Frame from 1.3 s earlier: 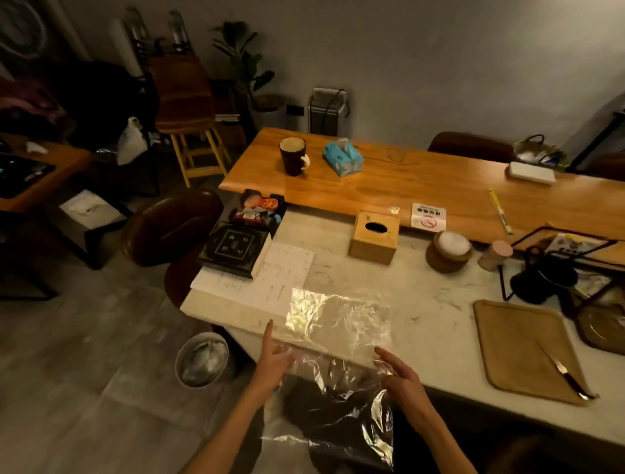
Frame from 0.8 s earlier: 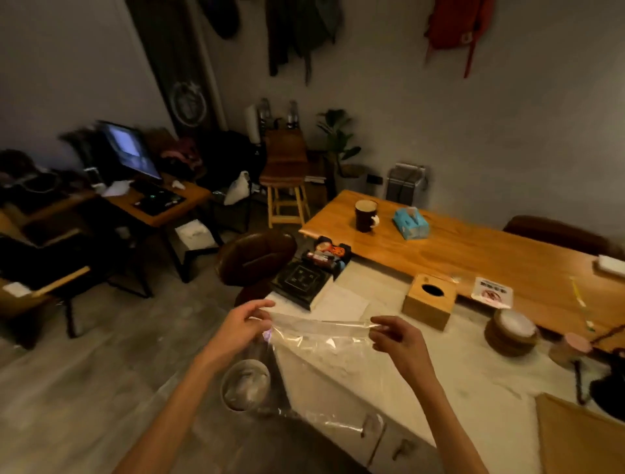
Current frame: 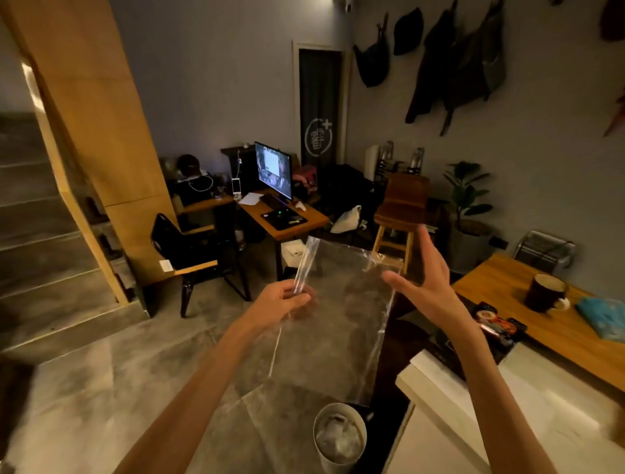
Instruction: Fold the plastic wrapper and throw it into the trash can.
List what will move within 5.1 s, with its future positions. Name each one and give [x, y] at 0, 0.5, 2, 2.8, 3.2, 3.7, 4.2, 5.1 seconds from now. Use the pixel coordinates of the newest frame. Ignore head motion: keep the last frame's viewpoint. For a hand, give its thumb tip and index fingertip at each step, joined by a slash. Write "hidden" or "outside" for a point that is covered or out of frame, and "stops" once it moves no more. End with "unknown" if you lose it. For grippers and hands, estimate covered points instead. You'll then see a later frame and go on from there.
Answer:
clear plastic wrapper: [332, 321] [284, 333] [349, 258] [334, 246] [326, 238] [328, 245] [331, 233] [319, 270]
left hand: [308, 298]/[313, 296] [258, 313]/[264, 313] [341, 251]/[342, 244] [320, 243]/[321, 241] [310, 234]/[317, 227] [312, 235]/[325, 225] [321, 225]/[315, 218] [312, 262]/[314, 257]
right hand: [381, 275]/[416, 229] [322, 315]/[314, 310] [350, 229]/[338, 205] [351, 250]/[346, 249] [345, 234]/[339, 229] [334, 231]/[336, 236] [337, 238]/[338, 239] [327, 270]/[326, 266]

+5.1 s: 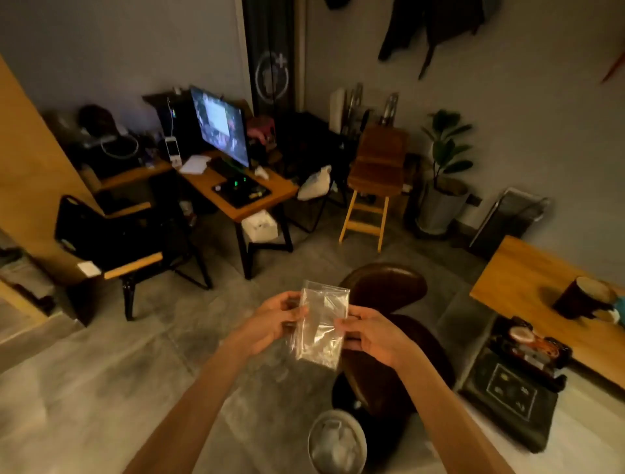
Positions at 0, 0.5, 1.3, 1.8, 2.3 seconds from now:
clear plastic wrapper: [320, 324] [331, 452] [333, 441] stops
left hand: [307, 314]/[308, 300] [290, 438]/[291, 434] [322, 452]/[310, 425] stops
right hand: [334, 328]/[328, 314] [333, 445]/[334, 445] [318, 455]/[328, 444] [315, 462]/[323, 443] [327, 448]/[332, 442]

